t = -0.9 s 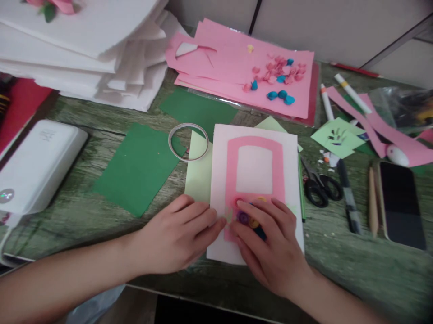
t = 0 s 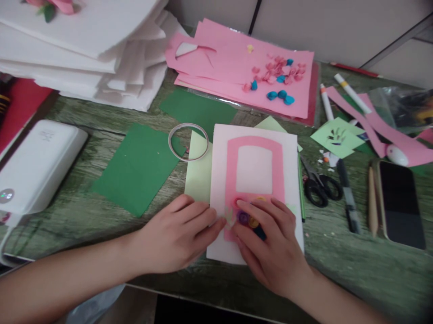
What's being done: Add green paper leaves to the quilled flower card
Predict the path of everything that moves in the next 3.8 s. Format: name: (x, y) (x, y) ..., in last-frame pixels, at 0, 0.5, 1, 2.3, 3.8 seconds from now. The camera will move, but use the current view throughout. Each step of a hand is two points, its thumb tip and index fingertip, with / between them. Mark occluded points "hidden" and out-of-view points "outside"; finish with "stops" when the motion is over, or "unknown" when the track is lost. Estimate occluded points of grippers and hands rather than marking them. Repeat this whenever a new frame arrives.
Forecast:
left hand: (211, 235)/(223, 223) (211, 235)/(223, 223) (212, 233)/(224, 222) (235, 227)/(231, 227) (276, 234)/(288, 237)
right hand: (242, 237)/(236, 233) (241, 234)/(232, 227) (241, 234)/(233, 229) (293, 245)/(295, 237) (357, 168)/(350, 155)

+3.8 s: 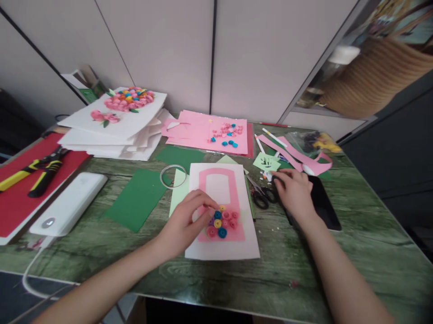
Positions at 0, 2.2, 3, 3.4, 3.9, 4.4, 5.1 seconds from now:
small pink quilled flower: hidden hidden hidden hidden (210, 135) (209, 140) (202, 202)
right hand: (278, 180)/(273, 173) (270, 181)/(282, 194) (268, 182)/(279, 195) (267, 183)/(278, 195) (267, 183)/(278, 195) (267, 183)/(277, 195) (261, 188)/(274, 199)

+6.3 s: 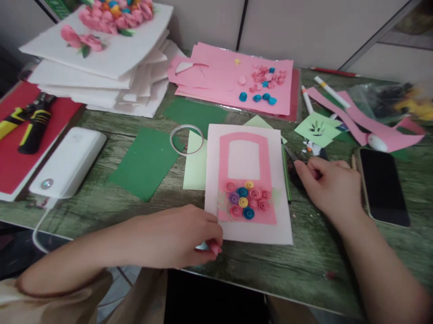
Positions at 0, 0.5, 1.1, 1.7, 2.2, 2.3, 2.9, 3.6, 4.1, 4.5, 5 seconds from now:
small pink quilled flower: (216, 249) (213, 190) (223, 202) (228, 206) (231, 204) (230, 204) (228, 205) (227, 205) stops
left hand: (213, 255)/(217, 256) (216, 194)/(218, 194) (227, 202)/(222, 202) (230, 207)/(227, 207) (233, 205)/(231, 202) (233, 206)/(231, 199) (230, 207)/(227, 198) (225, 194)/(222, 193) (216, 183)/(215, 184) (215, 185)/(216, 186) (214, 199)/(211, 203)
right hand: (296, 167)/(316, 183) (296, 168)/(317, 184) (296, 169)/(316, 184) (298, 169)/(318, 184) (294, 173)/(308, 187) (279, 183)/(286, 194) (234, 200)/(235, 207) (233, 202)/(239, 209) (226, 204)/(233, 207) (225, 206)/(230, 207) (227, 203)/(237, 205)

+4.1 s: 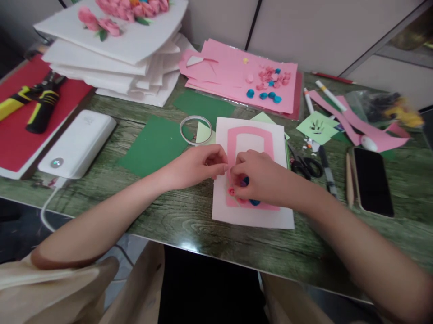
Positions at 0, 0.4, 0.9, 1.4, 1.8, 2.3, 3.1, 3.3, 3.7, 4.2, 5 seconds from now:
small pink quilled flower: (231, 191) (232, 192) (232, 189) (232, 189) (232, 190) (234, 191) (237, 192) (237, 193) (237, 191) (250, 191) (250, 204)
left hand: (227, 168)/(225, 169) (226, 170)/(226, 171) (224, 183)/(220, 187) (227, 187)/(226, 189) (227, 187)/(224, 191) (231, 189)/(223, 191) (233, 189)/(228, 192) (235, 190)/(230, 194) (229, 188)/(226, 192) (242, 192)/(234, 197) (250, 199)/(245, 201)
right hand: (235, 189)/(241, 192) (234, 191)/(238, 192) (236, 188)/(245, 190) (235, 188)/(245, 189) (239, 187)/(246, 191) (288, 182)/(287, 188) (286, 185)/(286, 188) (286, 184)/(286, 188) (281, 186)/(281, 189) (259, 194)/(258, 196) (256, 202)/(257, 207)

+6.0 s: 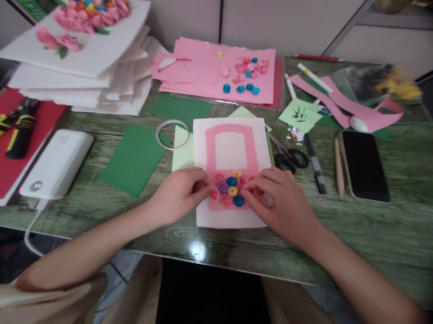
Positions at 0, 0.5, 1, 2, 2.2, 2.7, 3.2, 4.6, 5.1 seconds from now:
right hand: (246, 191)/(246, 195) (245, 192)/(246, 196) (242, 193)/(243, 197) (233, 209)/(219, 198) (233, 207)/(219, 198) (233, 204)/(224, 198) (234, 203)/(226, 199) (234, 206)/(223, 199) (224, 214)/(214, 205)

